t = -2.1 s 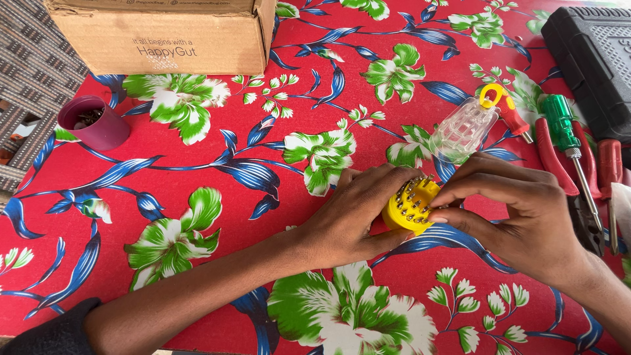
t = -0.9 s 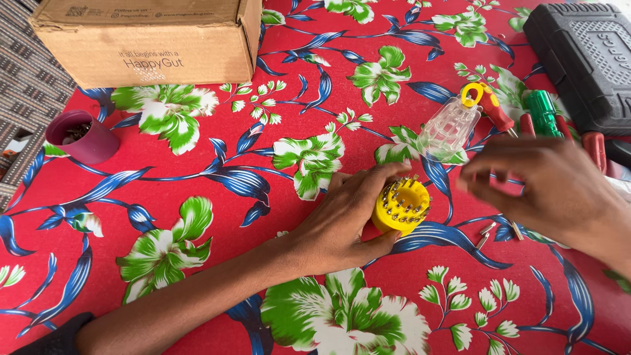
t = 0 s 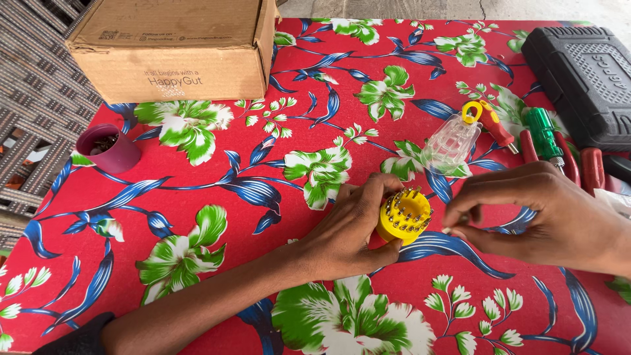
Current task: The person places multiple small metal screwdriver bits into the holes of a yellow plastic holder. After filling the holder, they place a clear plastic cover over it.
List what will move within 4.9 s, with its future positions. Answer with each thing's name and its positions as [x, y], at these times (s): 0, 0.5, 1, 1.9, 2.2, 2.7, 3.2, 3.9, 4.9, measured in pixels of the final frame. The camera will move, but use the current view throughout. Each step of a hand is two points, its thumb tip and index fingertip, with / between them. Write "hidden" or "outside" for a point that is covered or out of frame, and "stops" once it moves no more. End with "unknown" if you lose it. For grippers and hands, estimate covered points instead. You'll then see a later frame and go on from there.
small metal screwdriver bit: [447, 230] [420, 219] [415, 215] hidden hidden hidden hidden hidden hidden
small metal screwdriver bit: [495, 242] [495, 242] [495, 242] [472, 234] [465, 231] [430, 209] [423, 210] [422, 210] hidden
small metal screwdriver bit: [524, 243] [524, 243] [524, 243] [524, 243] [524, 243] [524, 243] [524, 243] [524, 243] [458, 233]
left hand: [394, 249]/[401, 188] [396, 252]/[401, 187] [397, 250]/[402, 186] [404, 246]/[406, 181] [396, 245]/[407, 182] [398, 243]/[410, 181] [398, 242]/[410, 180] [409, 243]/[411, 181] [406, 243]/[402, 179]
right hand: [466, 240]/[449, 220] [440, 230]/[426, 213] [438, 232]/[422, 213] [513, 255]/[505, 239] [479, 244]/[461, 232] [443, 223]/[427, 206] [435, 228]/[416, 205] [448, 220]/[428, 201] [475, 243]/[468, 233]

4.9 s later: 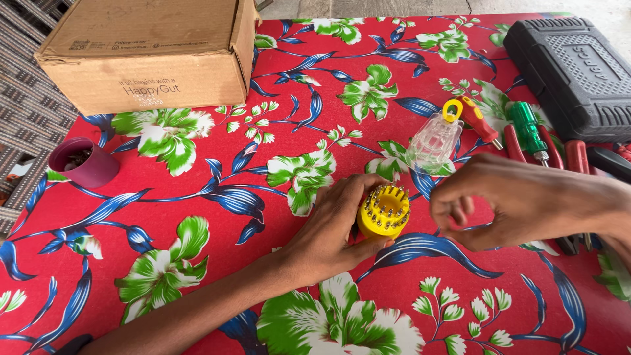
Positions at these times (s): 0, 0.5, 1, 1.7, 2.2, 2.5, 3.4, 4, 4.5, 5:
red and yellow screwdriver handle: [478, 120] [478, 120] [478, 120] [478, 120] [478, 120] [478, 120] [478, 125] [468, 126] [393, 182] [395, 195]
small metal screwdriver bit: [438, 233] [405, 207] [397, 210] [393, 205] hidden hidden hidden hidden hidden hidden
right hand: [458, 241]/[451, 231] [424, 219]/[407, 199] [416, 219]/[394, 205] [418, 224]/[397, 203] [496, 83]/[508, 96] [474, 99]/[458, 92] [470, 142]/[473, 93] [451, 159]/[523, 96] [394, 205]/[401, 161] [422, 180]/[415, 157]

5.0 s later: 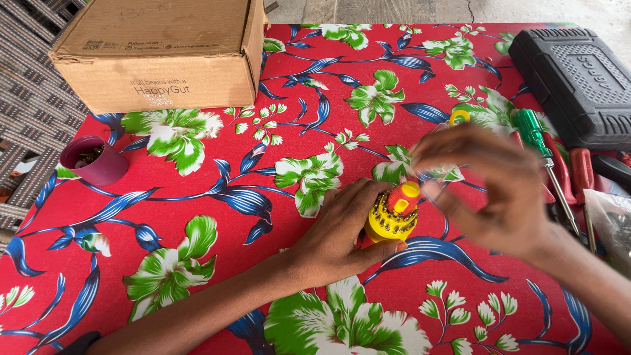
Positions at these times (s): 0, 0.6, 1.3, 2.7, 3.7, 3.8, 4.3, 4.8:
clear plastic cover with yellow loop: [451, 128] [443, 151] [412, 189] [402, 201] [403, 206] [400, 206] [405, 208] [407, 207]
left hand: [399, 250]/[392, 185] [395, 249]/[392, 187] [394, 249]/[384, 177] [395, 248]/[387, 179] [394, 250]/[371, 160] [395, 251]/[370, 160] [394, 253]/[373, 165] [398, 253]/[383, 164]
right hand: [430, 185]/[424, 162] [437, 161]/[455, 114] [418, 217]/[422, 144] [393, 242]/[405, 181] [396, 261]/[375, 165] [401, 253]/[381, 161] [395, 253]/[373, 170] [398, 249]/[375, 180]

